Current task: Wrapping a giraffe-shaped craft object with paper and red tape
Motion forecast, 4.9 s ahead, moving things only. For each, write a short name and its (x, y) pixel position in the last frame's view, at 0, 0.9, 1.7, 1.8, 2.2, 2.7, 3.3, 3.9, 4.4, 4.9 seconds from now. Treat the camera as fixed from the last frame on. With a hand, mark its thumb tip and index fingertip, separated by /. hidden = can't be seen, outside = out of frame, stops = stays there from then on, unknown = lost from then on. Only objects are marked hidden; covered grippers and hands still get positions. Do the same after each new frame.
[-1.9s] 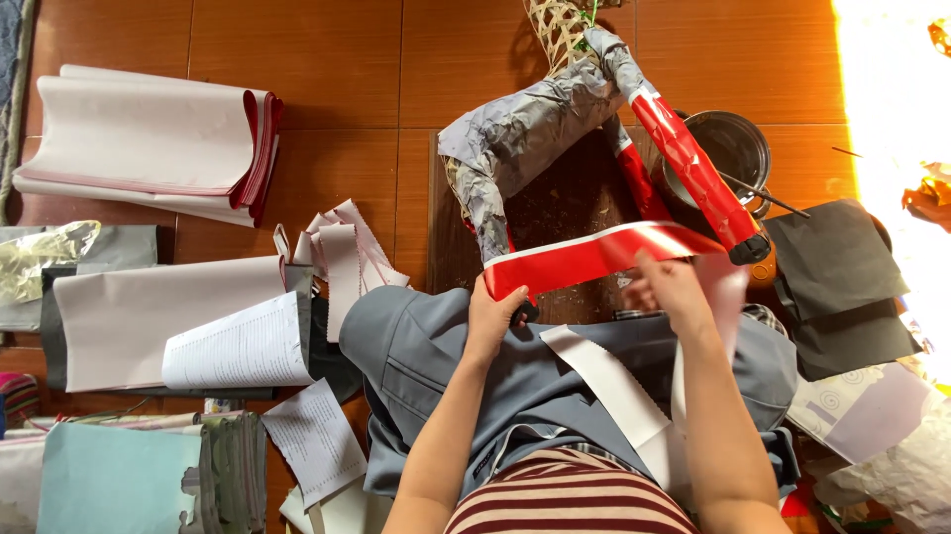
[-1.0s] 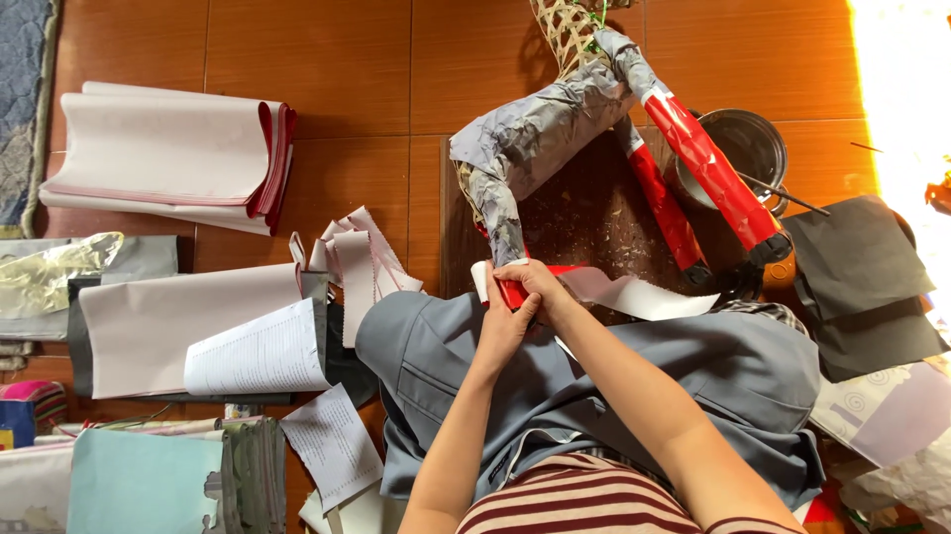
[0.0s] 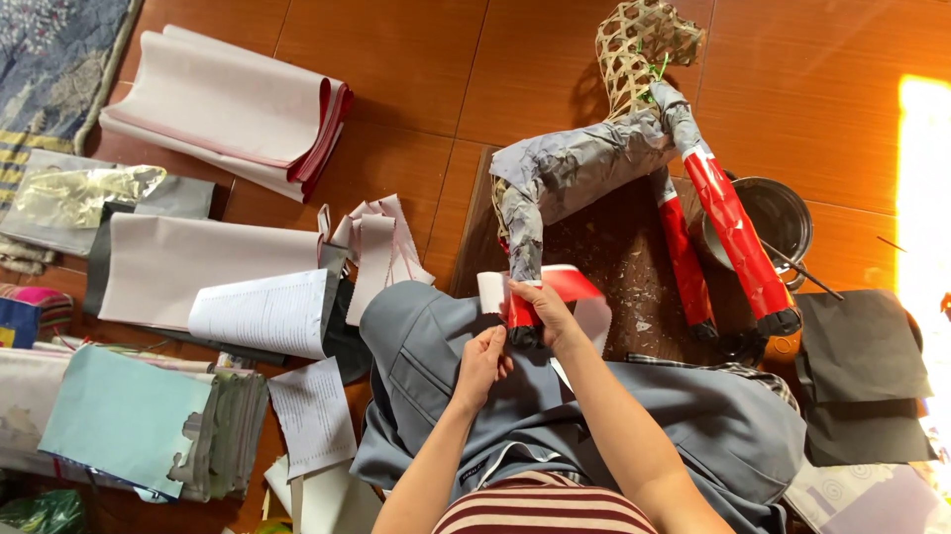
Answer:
red paper strip with white backing: (557, 289) (602, 276) (607, 293) (577, 294) (529, 289) (555, 256) (573, 263) (527, 272) (499, 226) (563, 233)
left hand: (502, 327)/(514, 342) (591, 289)/(604, 253) (554, 297)/(530, 270) (559, 301)/(532, 271) (513, 282)/(451, 251) (597, 273)/(600, 232) (547, 274)/(517, 246) (548, 275)/(524, 243) (499, 201)/(480, 173) (547, 249)/(505, 224)
right hand: (505, 288)/(514, 290) (540, 292)/(554, 281) (517, 266)/(517, 274) (510, 262)/(514, 273) (508, 259)/(509, 256) (524, 267)/(548, 249) (632, 276)/(643, 280) (506, 236)/(513, 254) (508, 273)/(529, 234) (544, 235)/(546, 251)

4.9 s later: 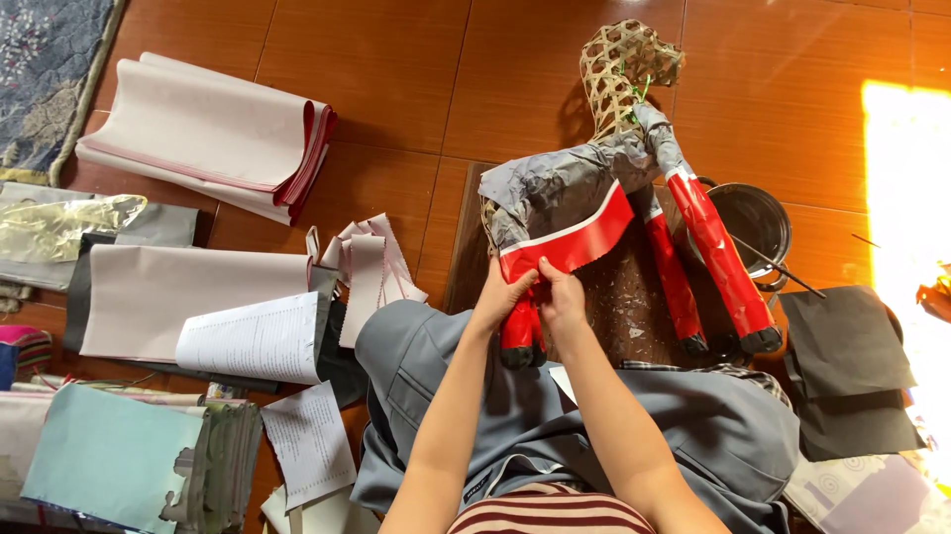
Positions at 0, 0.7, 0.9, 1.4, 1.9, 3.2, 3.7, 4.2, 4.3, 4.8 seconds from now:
paper-covered woven giraffe figure: (588, 175) (589, 186) (591, 191) (592, 192) (594, 186) (495, 159) (446, 169) (449, 171) (448, 167) (456, 165)
red paper strip with white backing: (557, 249) (516, 291) (518, 299) (520, 309) (517, 289) (447, 231) (408, 243) (420, 259) (419, 253) (423, 252)
left hand: (543, 267)/(499, 242) (548, 297)/(526, 261) (539, 275)/(497, 245) (528, 236)/(507, 204) (503, 227)/(508, 198) (454, 287)/(438, 252) (410, 287)/(411, 269) (390, 226)/(365, 210) (392, 180)/(358, 171) (417, 183)/(373, 167)
right hand: (539, 252)/(541, 266) (508, 227)/(510, 248) (509, 228)/(503, 250) (521, 240)/(507, 252) (518, 232)/(502, 258) (541, 291)/(539, 245) (482, 313)/(500, 240) (484, 316)/(507, 242) (484, 317)/(506, 243) (499, 307)/(522, 238)

